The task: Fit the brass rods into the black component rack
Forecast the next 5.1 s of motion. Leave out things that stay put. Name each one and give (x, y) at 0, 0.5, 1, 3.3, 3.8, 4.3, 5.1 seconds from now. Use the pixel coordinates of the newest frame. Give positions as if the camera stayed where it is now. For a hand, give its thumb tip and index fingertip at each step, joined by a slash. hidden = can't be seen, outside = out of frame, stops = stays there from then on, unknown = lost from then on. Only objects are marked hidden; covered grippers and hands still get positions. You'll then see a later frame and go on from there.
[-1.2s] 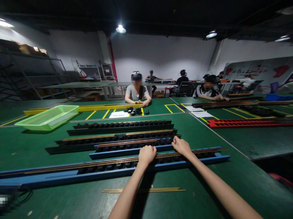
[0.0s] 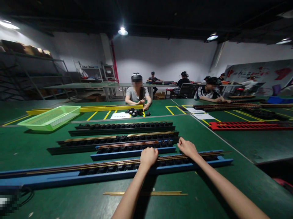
right hand: (179, 144)/(179, 144) (181, 143)/(182, 144) (181, 143)/(181, 144) (188, 142)/(189, 143) (190, 144)/(191, 145) (195, 142)/(197, 143) (201, 140)/(202, 142)

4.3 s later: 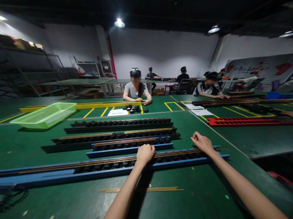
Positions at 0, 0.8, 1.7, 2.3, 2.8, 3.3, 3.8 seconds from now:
right hand: (193, 138)/(194, 140) (199, 137)/(200, 138) (203, 136)/(204, 138) (204, 134)/(206, 136) (195, 134)/(199, 131) (186, 136)/(189, 134) (183, 136)/(185, 131)

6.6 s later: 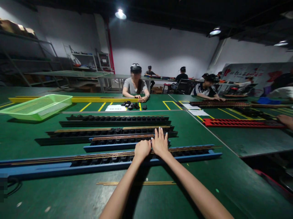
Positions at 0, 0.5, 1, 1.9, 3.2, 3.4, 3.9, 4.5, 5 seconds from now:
left hand: (151, 148)/(148, 144) (151, 141)/(149, 144) (147, 141)/(148, 141) (142, 137)/(139, 132) (127, 137)/(124, 130) (127, 137)/(125, 129) (118, 136)/(113, 127) (117, 137)/(115, 128) (110, 136)/(103, 129)

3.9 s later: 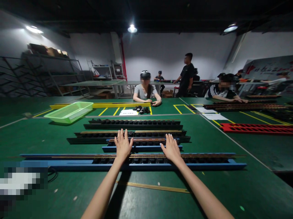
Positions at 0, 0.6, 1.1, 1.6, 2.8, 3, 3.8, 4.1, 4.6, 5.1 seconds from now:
left hand: (131, 138)/(127, 129) (131, 139)/(128, 130) (124, 138)/(119, 130) (118, 138)/(114, 131) (109, 138)/(105, 135) (109, 138)/(105, 135) (111, 138)/(106, 133) (116, 139)/(110, 132) (119, 139)/(114, 132) (125, 140)/(120, 133)

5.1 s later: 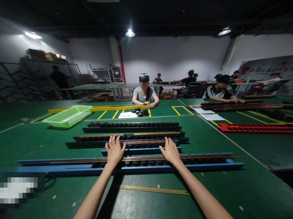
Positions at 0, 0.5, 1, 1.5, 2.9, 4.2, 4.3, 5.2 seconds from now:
left hand: (125, 143)/(119, 136) (134, 145)/(129, 138) (144, 146)/(143, 136) (149, 148)/(146, 137) (162, 151)/(160, 143) (90, 185)/(89, 179) (88, 184)/(87, 181) (90, 172)/(91, 177)
right hand: (162, 146)/(167, 138) (162, 146)/(167, 138) (162, 146)/(167, 138) (162, 146)/(167, 138) (164, 146)/(167, 138) (218, 171)/(213, 168) (224, 173)/(220, 171) (219, 168)/(217, 169)

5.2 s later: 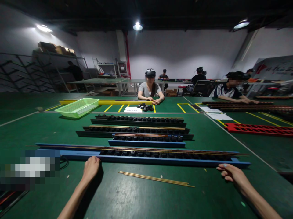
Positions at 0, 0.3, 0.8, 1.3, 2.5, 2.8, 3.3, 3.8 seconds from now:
long blue rack with black components and brass rods: (136, 156) (135, 154) (133, 150) (134, 149) (132, 146) (131, 148) stops
left hand: (98, 158)/(99, 162) (99, 156)/(100, 159) (104, 153)/(100, 154) (104, 153)/(101, 152) (106, 152)/(105, 153) (107, 152)/(107, 155) stops
right hand: (222, 165)/(220, 166) (220, 164)/(219, 164) (215, 158)/(215, 159) (215, 157)/(214, 156) (208, 145)/(206, 147) (183, 121)/(182, 124) (150, 115)/(151, 112) (143, 120)/(144, 118)

